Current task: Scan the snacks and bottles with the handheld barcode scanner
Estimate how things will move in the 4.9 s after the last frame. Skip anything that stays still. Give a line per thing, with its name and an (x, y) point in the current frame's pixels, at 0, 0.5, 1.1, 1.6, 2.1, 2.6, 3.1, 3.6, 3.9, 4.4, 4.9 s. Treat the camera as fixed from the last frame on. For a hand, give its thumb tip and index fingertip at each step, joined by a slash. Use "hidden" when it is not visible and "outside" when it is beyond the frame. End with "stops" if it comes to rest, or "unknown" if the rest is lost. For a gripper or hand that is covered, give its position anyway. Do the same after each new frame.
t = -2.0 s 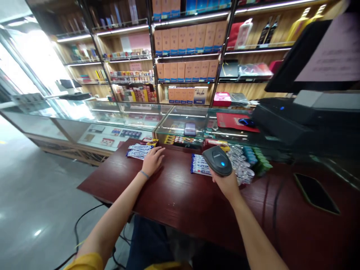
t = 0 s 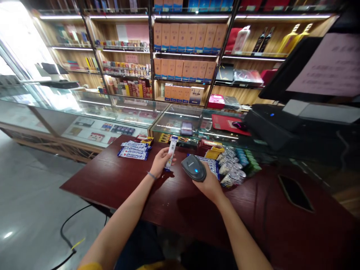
gray handheld barcode scanner: (193, 167) (194, 169) (240, 159) (255, 161) (251, 160) (219, 159) (194, 165) (193, 167) (195, 166) (188, 168) (191, 167)
blue and white snack bar: (171, 153) (171, 154) (192, 170) (207, 176) stops
blue and white snack bar: (132, 156) (132, 156) (132, 156) (132, 156) (132, 156) (132, 156) (132, 156) (136, 158) (143, 154) (163, 154) (163, 152)
left hand: (173, 153)/(171, 149) (173, 154)/(170, 149) (191, 169)/(193, 164) (205, 177)/(208, 176) (205, 179)/(207, 174) (166, 157)/(169, 151) (131, 157)/(135, 152) (135, 159)/(137, 157) (140, 155)/(142, 155) (162, 154)/(164, 154) (161, 155)/(163, 153)
right hand: (192, 176)/(195, 164) (193, 178)/(194, 167) (227, 162)/(230, 164) (239, 161)/(240, 171) (235, 162)/(237, 171) (208, 164)/(211, 164) (187, 173)/(192, 167) (186, 173)/(191, 171) (188, 173)/(192, 168) (188, 179)/(189, 167) (190, 177)/(192, 167)

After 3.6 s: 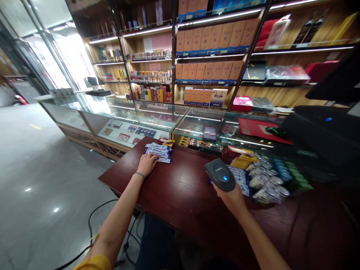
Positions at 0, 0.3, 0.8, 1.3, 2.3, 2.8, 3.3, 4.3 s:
gray handheld barcode scanner: (220, 175) (223, 174) (213, 176) (217, 174) hidden hidden hidden (230, 175)
blue and white snack bar: (159, 160) (167, 156) (186, 157) (187, 156) (235, 167) (235, 167) (228, 166) (228, 166)
left hand: (157, 160)/(159, 158) (163, 157)/(164, 157) (185, 157)/(187, 158) (184, 159)/(186, 156) (228, 168)/(229, 167) (223, 165)/(227, 163) (177, 152)/(180, 149) (157, 153)/(163, 148)

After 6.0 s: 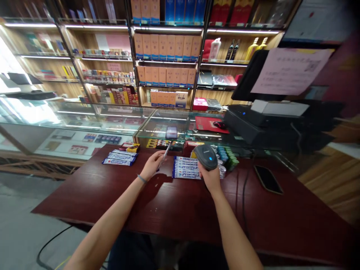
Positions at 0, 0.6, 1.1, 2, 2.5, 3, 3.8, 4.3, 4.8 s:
gray handheld barcode scanner: hidden (226, 156) (223, 156) (188, 164) (186, 167) (180, 169) (170, 175) (202, 160) (222, 156)
blue and white snack bar: (165, 155) (191, 161) (191, 161) hidden hidden hidden hidden (186, 159) hidden
blue and white snack bar: (117, 163) (117, 163) (117, 163) (117, 163) (119, 158) (132, 157) (138, 160) (165, 159) (190, 162)
left hand: (165, 156)/(166, 153) (187, 164)/(192, 161) (188, 164)/(193, 161) (124, 163)/(127, 156) (122, 164)/(129, 159) (135, 159)/(135, 156) (139, 161)/(141, 158) (162, 163)/(164, 158) (183, 168)/(189, 162)

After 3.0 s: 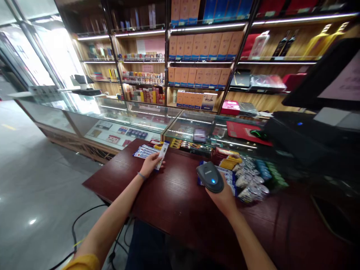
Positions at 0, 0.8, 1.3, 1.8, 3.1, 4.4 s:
gray handheld barcode scanner: (210, 177) (198, 182) (239, 173) (270, 174) hidden (211, 179)
blue and white snack bar: (161, 155) (167, 159) (194, 163) (220, 171) (216, 170) hidden
blue and white snack bar: hidden (145, 156) (145, 156) (145, 156) (145, 156) (164, 153)
left hand: (163, 157)/(163, 154) (167, 160)/(169, 157) (190, 167)/(192, 161) (211, 176)/(219, 171) (175, 160)/(179, 155) (164, 149)/(165, 149)
right hand: (206, 185)/(209, 174) (199, 192)/(200, 179) (228, 178)/(234, 170) (254, 175)/(256, 179) unknown

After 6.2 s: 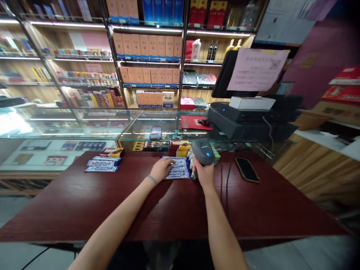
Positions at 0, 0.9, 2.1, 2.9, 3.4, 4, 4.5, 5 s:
gray handheld barcode scanner: (202, 151) (198, 153) (166, 169) (163, 169) (158, 175) (190, 153) (195, 153) (200, 152)
blue and white snack bar: (102, 170) (102, 170) (103, 171) (131, 156) (135, 160) (150, 154) (176, 169) (176, 169)
left hand: (174, 166)/(176, 165) (164, 163)/(166, 159) (103, 172)/(108, 168) (131, 155)/(135, 156) (135, 160)/(138, 160) (148, 161)/(149, 157) (173, 171)/(176, 168) (173, 172)/(178, 169)
right hand: (193, 155)/(196, 156) (189, 157)/(192, 158) (161, 176)/(164, 164) (163, 177)/(165, 165) (161, 182)/(161, 172) (182, 159)/(186, 156) unknown

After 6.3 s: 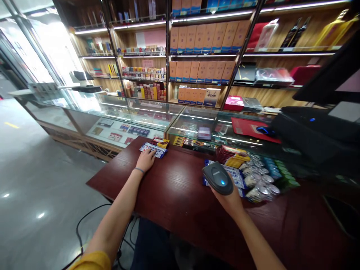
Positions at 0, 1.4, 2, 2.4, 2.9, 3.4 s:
gray handheld barcode scanner: (218, 178) (201, 186) (245, 170) (280, 173) (290, 176) hidden
blue and white snack bar: (151, 151) (168, 157) (183, 158) (225, 179) (228, 183) (228, 183)
left hand: (154, 157)/(157, 151) (167, 155)/(169, 154) (185, 160)/(185, 154) (218, 181)/(222, 177) (227, 189)/(233, 187) (227, 188)/(233, 184)
right hand: (210, 185)/(214, 175) (204, 195)/(204, 185) (232, 177)/(237, 169) (261, 175)/(265, 180) (269, 175)/(267, 183) unknown

